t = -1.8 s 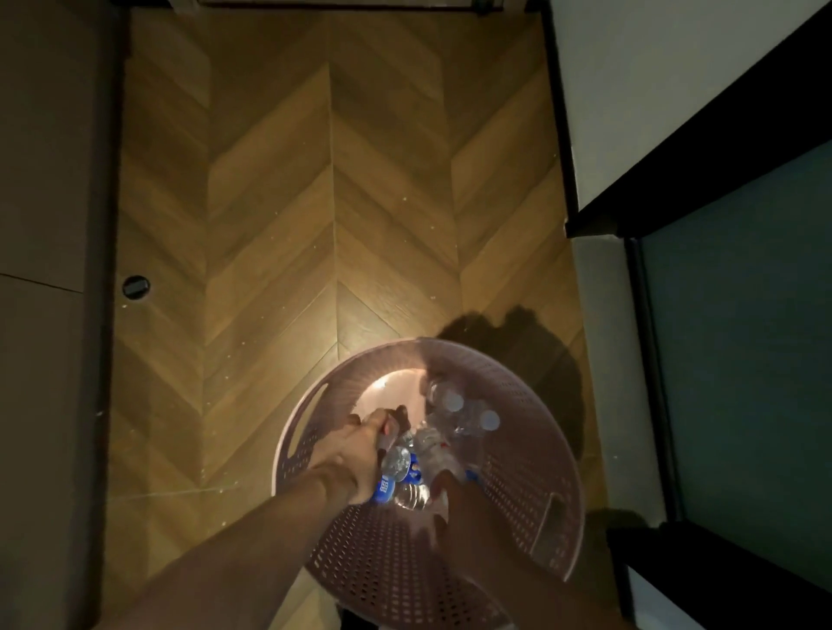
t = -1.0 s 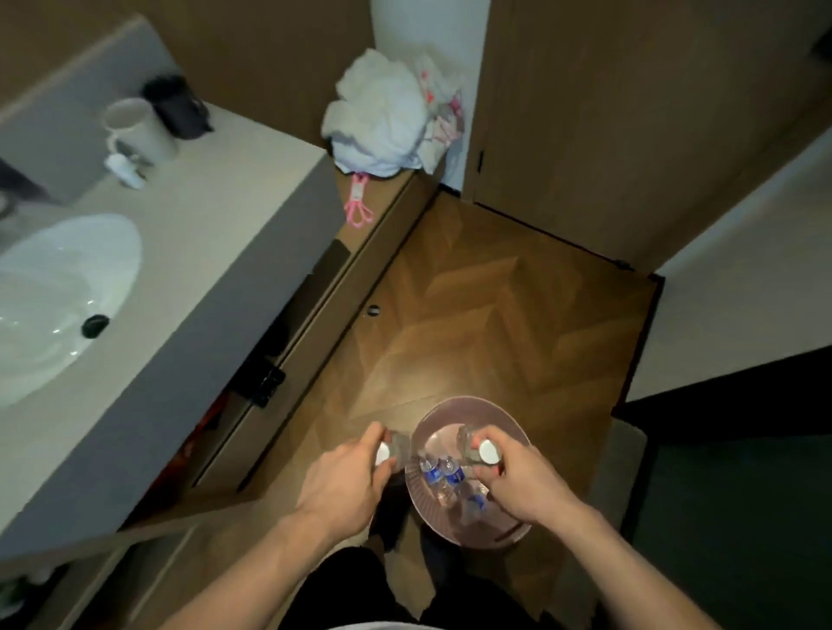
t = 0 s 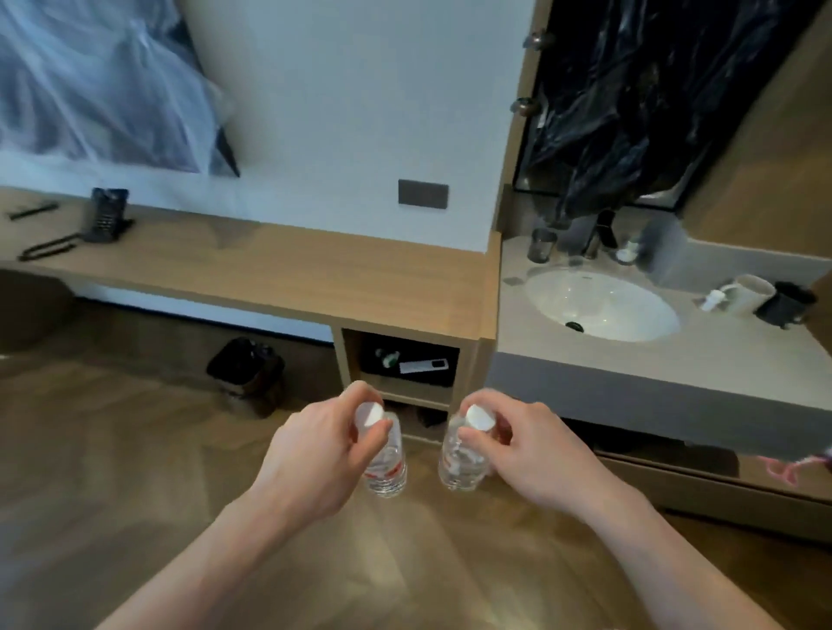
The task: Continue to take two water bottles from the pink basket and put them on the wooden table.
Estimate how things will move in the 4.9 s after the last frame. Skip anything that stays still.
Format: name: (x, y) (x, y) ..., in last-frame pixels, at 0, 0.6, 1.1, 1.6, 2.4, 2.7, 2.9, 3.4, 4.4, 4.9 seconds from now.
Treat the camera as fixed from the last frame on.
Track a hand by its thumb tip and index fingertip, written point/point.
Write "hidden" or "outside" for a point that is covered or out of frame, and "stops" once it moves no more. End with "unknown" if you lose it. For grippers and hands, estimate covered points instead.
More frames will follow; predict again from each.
red-label water bottle with white cap: (382, 455) (2, 377) outside outside outside outside outside outside outside outside
red-label water bottle with white cap: (464, 451) (92, 357) (51, 256) outside outside outside outside outside outside outside
left hand: (393, 415)/(384, 408) (59, 336)/(52, 337) outside outside outside outside outside outside outside outside
right hand: (461, 426)/(463, 416) (146, 334)/(153, 331) (62, 255)/(68, 255) outside outside outside outside outside outside outside

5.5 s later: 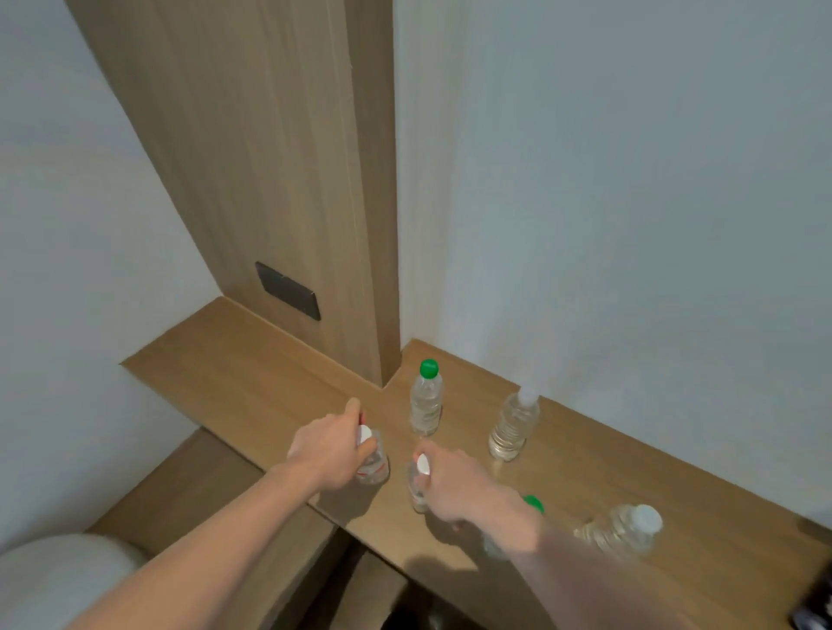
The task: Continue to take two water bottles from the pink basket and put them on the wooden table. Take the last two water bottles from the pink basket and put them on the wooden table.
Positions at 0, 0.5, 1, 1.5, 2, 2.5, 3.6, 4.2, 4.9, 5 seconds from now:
red-label water bottle with white cap: (370, 459) (373, 454) (449, 558) hidden hidden hidden hidden hidden hidden hidden
red-label water bottle with white cap: (421, 483) (428, 481) (514, 566) hidden hidden hidden hidden hidden hidden hidden
left hand: (377, 433)/(359, 423) (383, 424)/(373, 403) outside/(791, 624) unknown
right hand: (429, 474)/(418, 461) (445, 469)/(440, 426) outside unknown

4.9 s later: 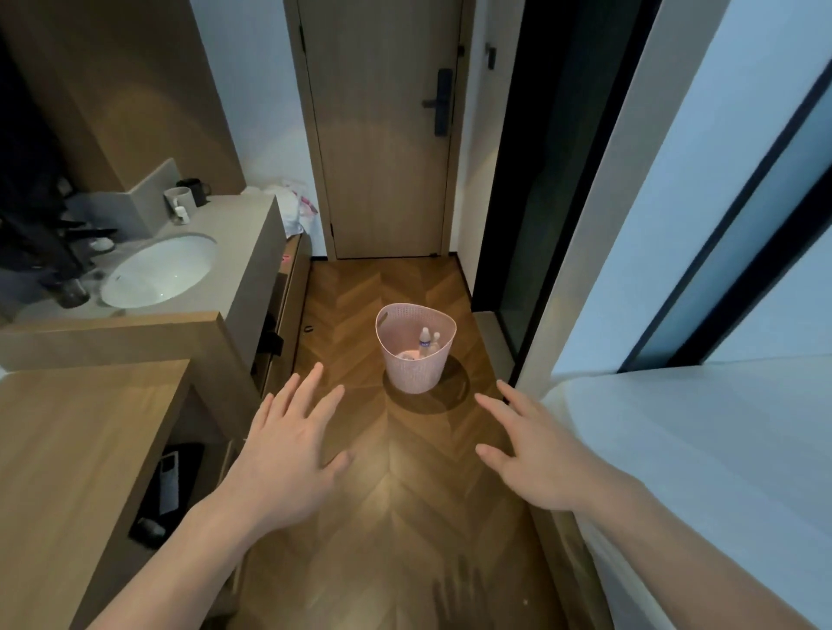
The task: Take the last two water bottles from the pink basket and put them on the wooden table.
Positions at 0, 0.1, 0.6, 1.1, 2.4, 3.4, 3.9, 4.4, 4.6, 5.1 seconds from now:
blue-label water bottle: hidden hidden hidden hidden (395, 289) (399, 327) (401, 344) (387, 281) (381, 248) (368, 214)
blue-label water bottle: hidden hidden hidden hidden (438, 384) (438, 384) (430, 389) (426, 325) (416, 293) (389, 265)
left hand: (362, 437)/(344, 369) (365, 411)/(347, 351) (377, 301)/(371, 270) (388, 264)/(386, 245) (391, 293)/(387, 291) unknown
right hand: (472, 439)/(474, 384) (461, 407)/(463, 359) (444, 307)/(452, 281) (443, 268)/(450, 255) (418, 282)/(419, 285) unknown

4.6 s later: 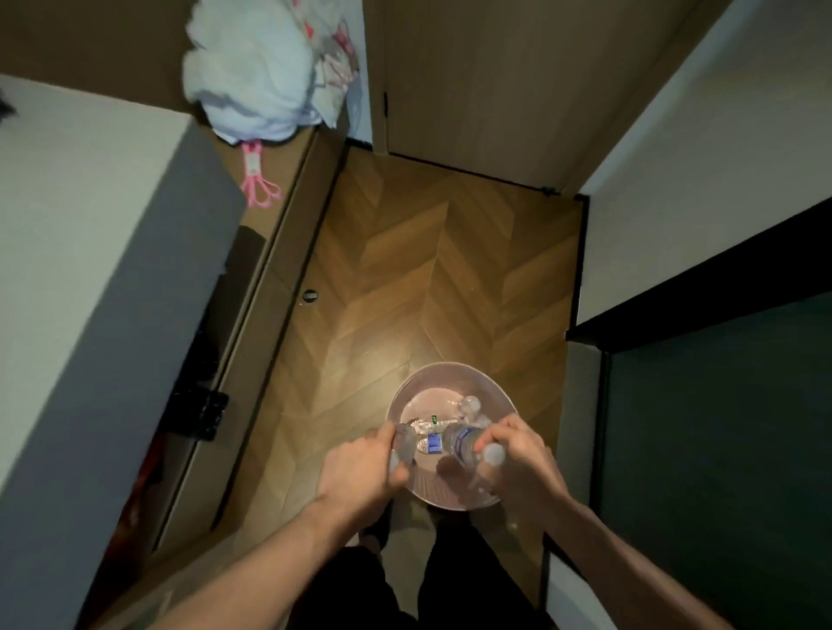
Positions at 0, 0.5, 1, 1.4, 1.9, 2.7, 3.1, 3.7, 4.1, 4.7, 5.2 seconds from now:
blue-label water bottle: (403, 446) outside hidden hidden hidden hidden hidden hidden hidden hidden hidden
blue-label water bottle: (469, 446) (412, 485) outside outside hidden hidden hidden hidden hidden hidden hidden
left hand: (408, 450)/(392, 440) outside unknown
right hand: (472, 467)/(480, 456) (418, 583)/(407, 586) outside unknown

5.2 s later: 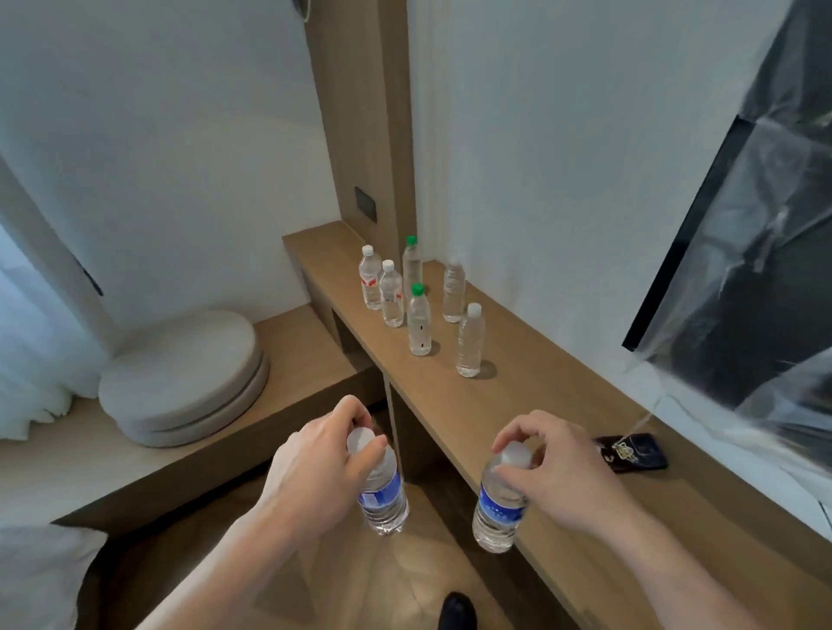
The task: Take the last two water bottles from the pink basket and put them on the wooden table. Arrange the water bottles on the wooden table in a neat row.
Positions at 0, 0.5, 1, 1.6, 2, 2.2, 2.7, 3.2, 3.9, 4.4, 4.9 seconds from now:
blue-label water bottle: (378, 485) (417, 358) (428, 326) (428, 323) (424, 322) hidden hidden hidden hidden hidden hidden
blue-label water bottle: (503, 500) (496, 394) (478, 375) (474, 371) (475, 375) (475, 375) (475, 375) hidden hidden hidden hidden
left hand: (383, 429)/(369, 427) (424, 330)/(407, 326) (442, 319)/(432, 311) (444, 322)/(443, 312) (435, 322)/(447, 307) (458, 334)/(480, 322) outside unknown
right hand: (498, 472)/(499, 455) (494, 371)/(495, 360) (480, 354)/(478, 345) (472, 351)/(475, 339) (472, 356)/(494, 340) (480, 396)/(521, 379) outside unknown

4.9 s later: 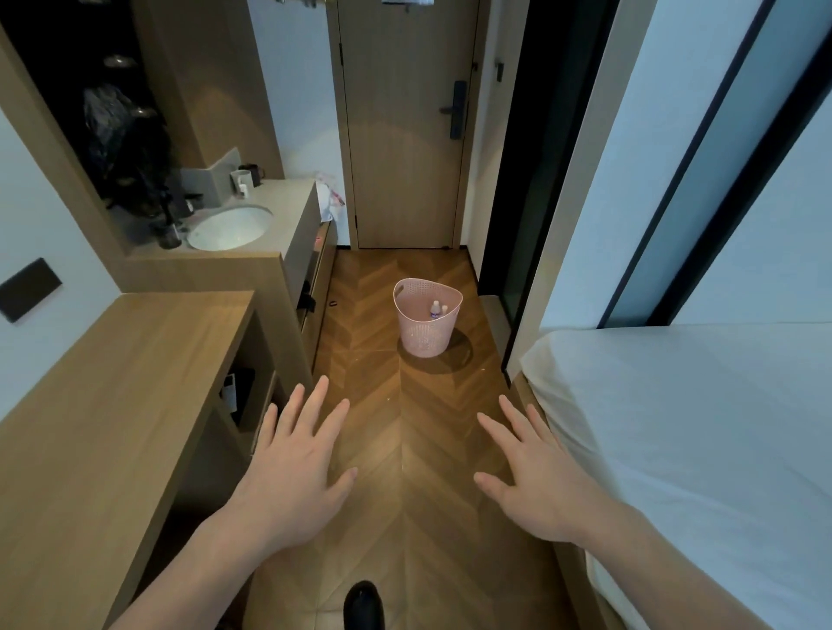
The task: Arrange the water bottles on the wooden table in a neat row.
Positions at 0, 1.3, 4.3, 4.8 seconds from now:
blue-label water bottle: (435, 309) (435, 309) (418, 233) (400, 185)
clear water bottle with white cap: (445, 310) (445, 310) (440, 278) (414, 230)
left hand: (368, 455)/(349, 384) (419, 242)/(414, 224) (418, 245)/(417, 244) (400, 201)/(397, 199)
right hand: (470, 464)/(477, 402) (462, 251)/(467, 236) (435, 249)/(434, 248) (415, 201)/(415, 196)

